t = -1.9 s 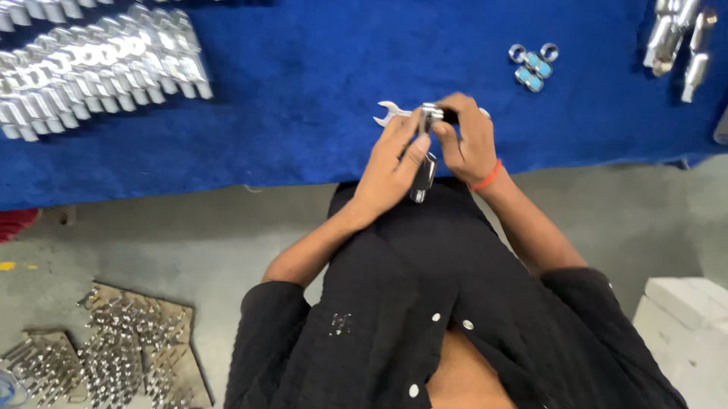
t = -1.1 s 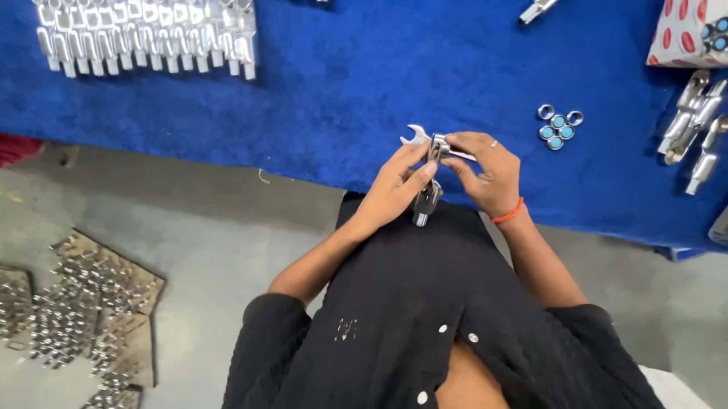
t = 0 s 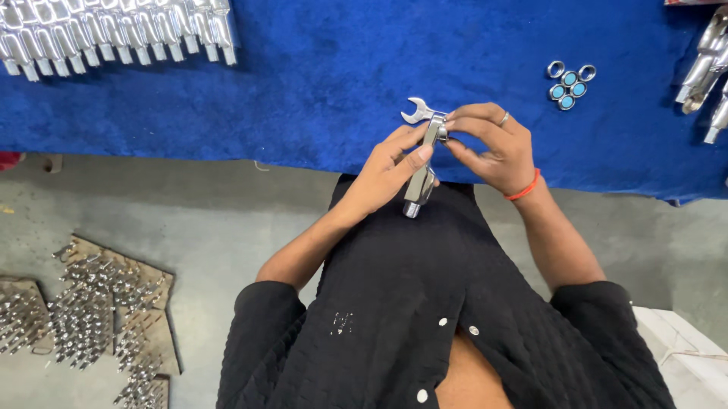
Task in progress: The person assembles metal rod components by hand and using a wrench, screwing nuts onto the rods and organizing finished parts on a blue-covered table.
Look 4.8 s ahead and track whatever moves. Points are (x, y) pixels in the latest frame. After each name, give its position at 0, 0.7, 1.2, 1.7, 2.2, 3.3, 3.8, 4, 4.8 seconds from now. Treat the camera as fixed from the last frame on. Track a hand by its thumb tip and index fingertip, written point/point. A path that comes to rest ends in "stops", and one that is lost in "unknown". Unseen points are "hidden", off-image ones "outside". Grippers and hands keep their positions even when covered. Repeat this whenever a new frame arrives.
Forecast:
chrome faucet body: (423, 173) (423, 181) (419, 181) (414, 185) (418, 167) (378, 163) (412, 188) (422, 174) (400, 167)
chrome ring nut: (444, 131) (440, 136) (434, 135) (430, 143) (437, 127) (442, 150) (418, 141) (414, 140) (414, 128)
left hand: (427, 148)/(440, 122) (424, 160)/(431, 126) (420, 159)/(429, 129) (415, 163)/(425, 136) (425, 136)/(437, 133) (388, 136)/(399, 138) (419, 169)/(417, 146) (422, 165)/(420, 141) (404, 151)/(409, 119)
right hand: (447, 141)/(451, 125) (443, 146)/(446, 134) (435, 148)/(441, 122) (431, 154)/(437, 135) (439, 130)/(442, 118) (434, 162)/(444, 138) (427, 147)/(429, 146) (420, 139)/(423, 144) (414, 140)/(420, 116)

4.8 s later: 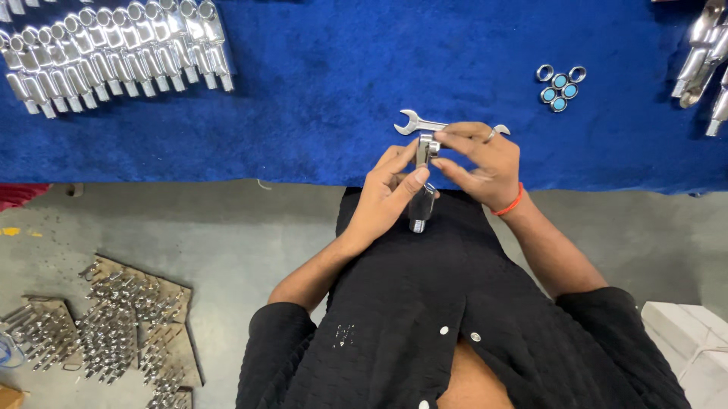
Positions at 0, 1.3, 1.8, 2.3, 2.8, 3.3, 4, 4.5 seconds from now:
chrome faucet body: (422, 189) (403, 170) (404, 169) (404, 172) (413, 169) (412, 169) (409, 171) (414, 176)
chrome ring nut: (435, 148) (413, 125) (411, 125) (413, 128) (421, 124) (424, 126) (419, 127) (426, 127)
left hand: (425, 173)/(429, 138) (402, 140)/(415, 130) (403, 142)/(408, 117) (405, 143)/(414, 120) (415, 146)/(413, 112) (414, 146)/(418, 117) (409, 147)/(415, 117) (414, 153)/(416, 118)
right hand: (435, 159)/(440, 136) (408, 134)/(417, 121) (414, 138)/(412, 114) (421, 136)/(448, 97) (424, 133)/(430, 109) (428, 138)/(424, 116) (423, 139)/(423, 116) (424, 140)/(429, 115)

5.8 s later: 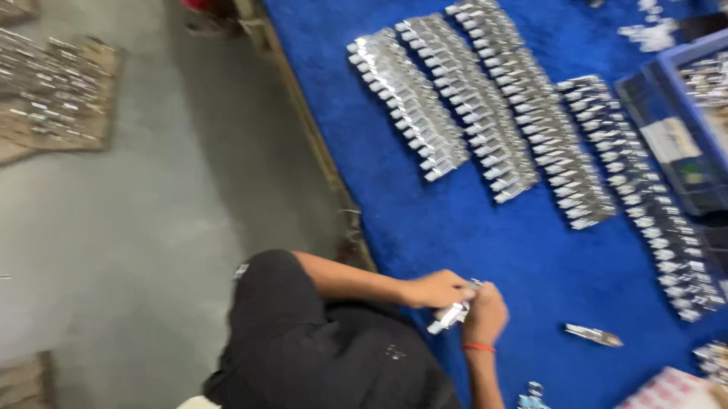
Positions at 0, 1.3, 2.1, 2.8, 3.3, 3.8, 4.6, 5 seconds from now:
chrome faucet body: (455, 310) (451, 333) (469, 351) (447, 318) (459, 311) (458, 314) (471, 330) (480, 325)
double open-ended steel wrench: (601, 344) (601, 344) (601, 344) (564, 350) (626, 394) (559, 340) (588, 355) (588, 352)
chrome ring nut: (477, 289) (477, 318) (491, 345) (468, 305) (476, 310) (477, 311) (487, 339) (495, 331)
left hand: (473, 292)/(474, 302) (468, 324)/(469, 323) (484, 350)/(492, 332) (458, 312)/(467, 304) (463, 323)/(467, 318) (460, 324)/(470, 313) (482, 350)/(483, 335) (490, 338)/(492, 326)
right hand: (482, 288)/(479, 296) (475, 323)/(483, 313) (489, 346)/(491, 346) (482, 338)/(483, 335) outside/(517, 407) (481, 361)/(472, 366) (488, 366)/(495, 371) (491, 353)/(486, 358)

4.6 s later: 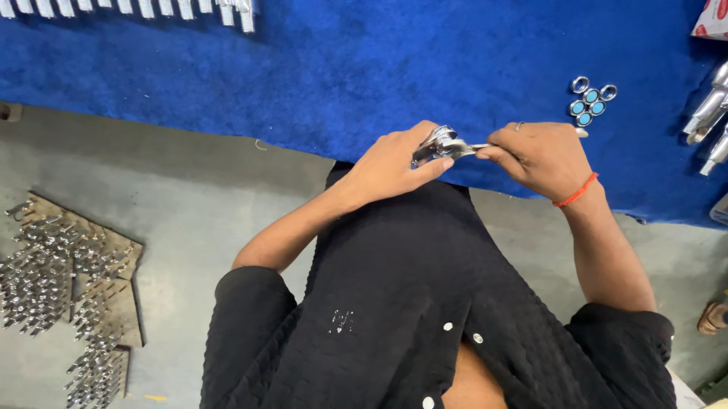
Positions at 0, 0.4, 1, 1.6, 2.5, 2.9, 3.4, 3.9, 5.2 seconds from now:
chrome faucet body: (424, 152) (428, 138) (406, 114) (411, 119) (429, 137) (424, 132) (423, 125) (440, 149) (419, 124)
double open-ended steel wrench: (491, 145) (485, 135) (495, 137) (461, 136) (487, 135) (457, 132) (492, 154) (528, 149) (511, 183)
chrome ring nut: (448, 142) (449, 125) (422, 102) (428, 114) (444, 126) (436, 125) (440, 112) (447, 153) (433, 107)
left hand: (448, 164)/(444, 138) (447, 142)/(444, 119) (421, 114)/(424, 105) (424, 128)/(428, 108) (423, 120)/(449, 114) (435, 136)/(435, 112) (445, 135)/(438, 105) (435, 168)/(433, 145) (423, 141)/(431, 102)
right hand: (481, 154)/(496, 147) (475, 137)/(480, 139) (490, 140)/(490, 137) (458, 131)/(455, 152) (466, 139)/(475, 141) (452, 139)/(448, 150) (474, 152)/(470, 146) (483, 163)/(499, 153) (498, 177)/(494, 185)

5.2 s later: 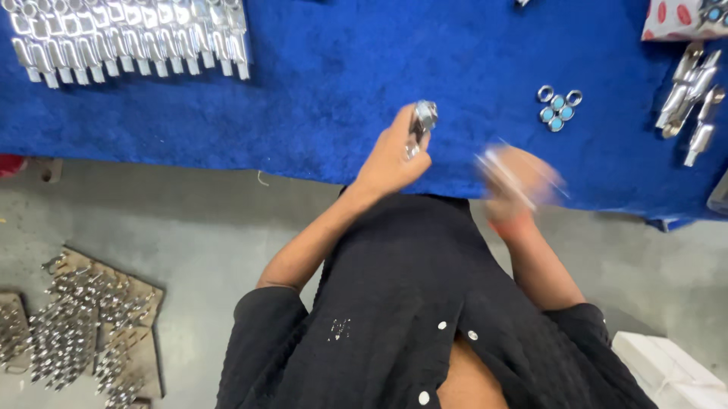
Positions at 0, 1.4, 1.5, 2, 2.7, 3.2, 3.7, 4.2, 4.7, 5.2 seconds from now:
chrome faucet body: (416, 134) (430, 158) (423, 151) (430, 145) (414, 145) (414, 140) (428, 145) (416, 138) (396, 112) (398, 128)
double open-ended steel wrench: (512, 180) (473, 165) (470, 164) (453, 167) (471, 158) (485, 134) (498, 120) (461, 144) (506, 127) (473, 141)
chrome ring nut: (428, 117) (444, 156) (435, 155) (435, 135) (426, 138) (429, 136) (434, 147) (428, 135) (407, 91) (409, 114)
left hand: (422, 149)/(425, 112) (444, 167)/(442, 149) (435, 161)/(434, 147) (436, 138)/(440, 129) (425, 157)/(427, 130) (417, 150)/(427, 129) (428, 168)/(420, 142) (423, 148)/(422, 128) (415, 127)/(410, 93) (411, 140)/(412, 109)
right hand: (499, 176)/(498, 184) (463, 172)/(468, 173) (456, 169)/(462, 172) (454, 162)/(439, 167) (453, 159)/(454, 154) (459, 144)/(474, 138) (462, 146)/(491, 136) (445, 142)/(451, 150) (498, 146)/(492, 142) (461, 141)/(460, 151)

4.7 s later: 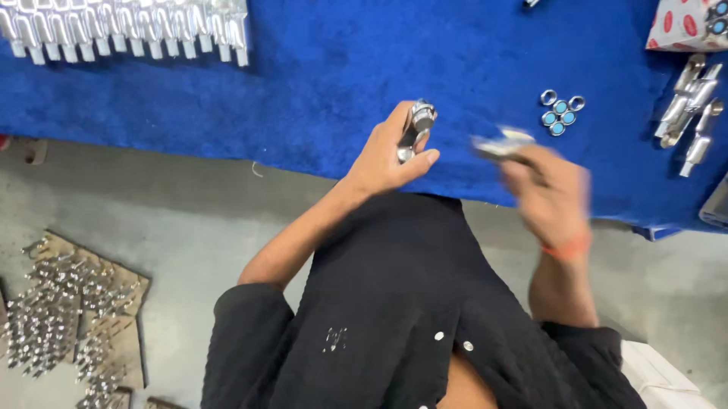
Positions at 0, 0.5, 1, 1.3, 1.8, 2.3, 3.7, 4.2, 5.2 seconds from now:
chrome faucet body: (412, 136) (412, 153) (428, 169) (427, 157) (401, 145) (425, 160) (357, 114) (372, 123) (382, 143)
double open-ended steel wrench: (521, 157) (490, 171) (496, 156) (457, 153) (482, 151) (506, 127) (428, 113) (441, 126) (460, 123)
chrome ring nut: (424, 116) (425, 139) (447, 156) (440, 146) (414, 133) (432, 159) (365, 103) (382, 118) (391, 144)
left hand: (430, 153)/(427, 118) (425, 166)/(427, 134) (451, 177)/(448, 145) (441, 160)/(438, 135) (425, 165)/(408, 136) (421, 178)/(414, 157) (373, 117)/(374, 103) (394, 151)/(381, 111) (391, 164)/(380, 141)
right hand: (513, 176)/(505, 171) (478, 171)/(475, 179) (472, 165)/(489, 166) (451, 161)/(452, 167) (457, 156)/(470, 155) (466, 156)/(499, 149) (431, 107)/(434, 130) (435, 127)/(440, 128) (427, 141)/(446, 135)

